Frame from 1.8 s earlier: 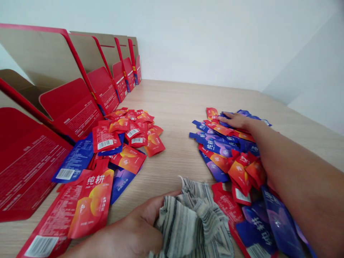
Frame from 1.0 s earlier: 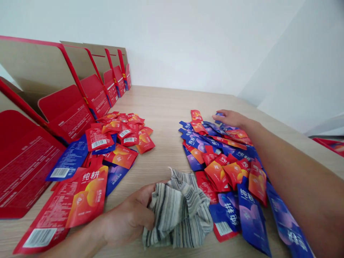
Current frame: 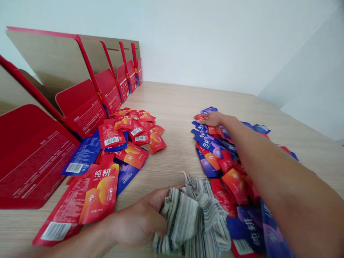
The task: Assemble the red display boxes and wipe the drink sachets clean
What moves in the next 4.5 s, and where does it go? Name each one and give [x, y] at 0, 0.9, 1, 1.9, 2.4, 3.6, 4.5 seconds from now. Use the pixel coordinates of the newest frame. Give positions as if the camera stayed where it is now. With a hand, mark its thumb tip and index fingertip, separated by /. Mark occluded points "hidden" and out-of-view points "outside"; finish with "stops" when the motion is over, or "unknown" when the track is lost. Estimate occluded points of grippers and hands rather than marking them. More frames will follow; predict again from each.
striped grey cloth: [192, 217] [187, 226] [185, 214] [189, 207] [165, 218] [164, 229] [177, 213]
red drink sachet: [208, 116] [201, 114] [197, 131] [164, 222] [187, 205] outside [131, 220]
left hand: [167, 245]/[194, 208] [160, 244]/[185, 205] [161, 235]/[182, 198] [156, 233]/[168, 198] [158, 232]/[173, 196] [159, 236]/[173, 201] [156, 232]/[171, 192]

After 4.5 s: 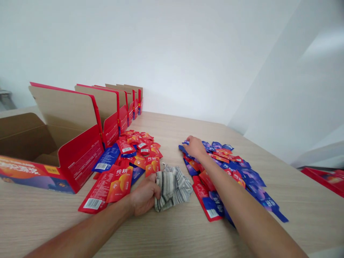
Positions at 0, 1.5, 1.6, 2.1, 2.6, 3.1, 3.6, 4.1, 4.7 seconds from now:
striped grey cloth: [172, 187] [165, 193] [164, 193] [169, 188] [170, 191] [173, 187] stops
red drink sachet: [187, 143] [177, 178] [173, 177] [171, 184] [152, 161] [143, 166] stops
red drink sachet: hidden hidden hidden hidden hidden hidden [212, 155] [210, 147] [164, 181]
left hand: [160, 198]/[168, 177] [162, 199]/[169, 179] [162, 199]/[169, 179] [161, 199]/[167, 179] [161, 199]/[170, 174] [160, 199]/[170, 177] [163, 198]/[170, 179] [169, 194]/[171, 180] [164, 197]/[166, 182]
right hand: [182, 145]/[185, 143] [183, 181]/[178, 166] [177, 184]/[172, 171] [176, 197]/[168, 191] [157, 154]/[150, 146] [165, 150]/[161, 145] [211, 156]/[214, 155] [219, 154]/[215, 149] [176, 200]/[167, 181]

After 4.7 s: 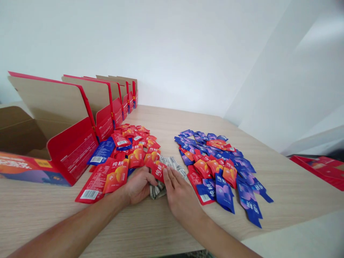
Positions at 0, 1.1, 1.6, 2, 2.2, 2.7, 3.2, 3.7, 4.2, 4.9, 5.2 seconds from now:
striped grey cloth: [167, 176] [164, 177] [165, 180] [162, 181] [162, 182] [168, 177] [168, 176] [159, 183] stops
red drink sachet: [159, 171] [160, 171] [139, 149] [120, 154] [122, 162] stops
blue drink sachet: hidden hidden hidden hidden hidden [185, 142] [183, 133] [162, 167] [157, 168] [165, 168] [161, 168]
left hand: [159, 186]/[161, 172] [156, 185]/[157, 171] [158, 185]/[165, 166] [157, 185]/[164, 166] [157, 185]/[165, 166] [158, 185]/[165, 165] [157, 185]/[164, 166] [158, 186]/[164, 167] [155, 187]/[156, 174] [158, 186]/[167, 165] [157, 187]/[165, 167]
right hand: [172, 188]/[163, 171] [163, 185]/[161, 174] [143, 147]/[142, 148] [128, 150]/[129, 150] [139, 146]/[140, 146] [184, 150]/[188, 147] [189, 135]/[188, 135] [170, 164]/[161, 151] [158, 182]/[157, 166] [170, 162]/[166, 155] [160, 177]/[163, 164]

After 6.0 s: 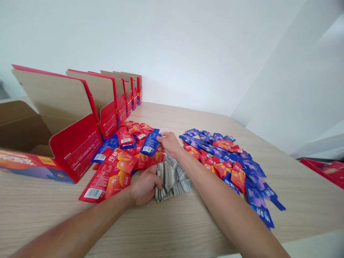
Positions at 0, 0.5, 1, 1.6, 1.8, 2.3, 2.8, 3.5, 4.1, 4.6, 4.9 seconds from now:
striped grey cloth: [172, 179] [174, 177] [174, 177] [165, 186] [164, 186] [169, 183] [164, 184] [171, 182] [167, 185] [176, 177] [176, 177]
blue drink sachet: [150, 143] [154, 150] stops
blue drink sachet: [187, 138] [185, 136] [184, 131] [167, 169] [166, 171] [182, 166] [168, 161] [175, 160] [131, 145] [146, 145] [146, 145]
left hand: [162, 190]/[173, 167] [163, 188]/[170, 169] [163, 189]/[171, 170] [164, 189]/[170, 169] [162, 190]/[167, 173] [162, 190]/[171, 170] [162, 190]/[169, 169] [163, 190]/[173, 169] [161, 190]/[169, 169] [163, 190]/[172, 169] [164, 190]/[173, 168]
right hand: [157, 138]/[155, 140] [181, 140]/[185, 134] [189, 135]/[188, 134] [175, 170]/[164, 158] [172, 178]/[164, 165] [183, 161]/[178, 164] [168, 172]/[165, 161] [183, 166]/[173, 147] [131, 148]/[133, 147] unknown

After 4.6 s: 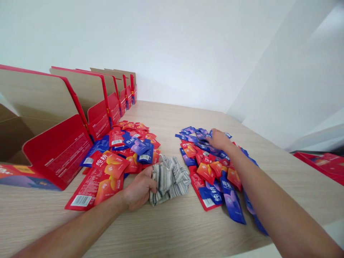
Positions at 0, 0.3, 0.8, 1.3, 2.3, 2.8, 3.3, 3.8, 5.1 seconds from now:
striped grey cloth: [170, 179] [170, 179] [170, 179] [162, 187] [162, 184] [164, 183] [167, 185] [162, 188] [157, 188]
red drink sachet: hidden [213, 140] [193, 140] [160, 162] [167, 165] [168, 166] [154, 151] hidden [130, 146]
red drink sachet: hidden hidden hidden [188, 150] [188, 150] [188, 150] [188, 150] [188, 150] [163, 167]
left hand: [156, 194]/[166, 170] [157, 193]/[167, 169] [157, 193]/[167, 168] [157, 192]/[163, 173] [157, 194]/[168, 169] [156, 195]/[167, 171] [157, 195]/[167, 171] [155, 196]/[166, 172] [156, 195]/[162, 177]

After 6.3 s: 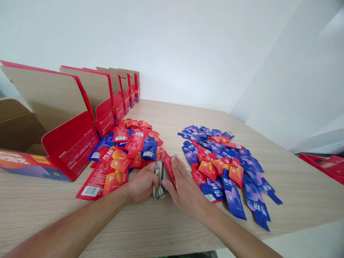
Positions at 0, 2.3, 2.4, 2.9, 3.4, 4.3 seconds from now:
striped grey cloth: [161, 181] [172, 174] [172, 174] [164, 180] [168, 178] [168, 173]
red drink sachet: [169, 166] [125, 138] stops
blue drink sachet: [192, 137] hidden [182, 128] [166, 160] [173, 168] [163, 174]
left hand: [159, 188]/[166, 173] [161, 187]/[171, 167] [161, 188]/[170, 167] stops

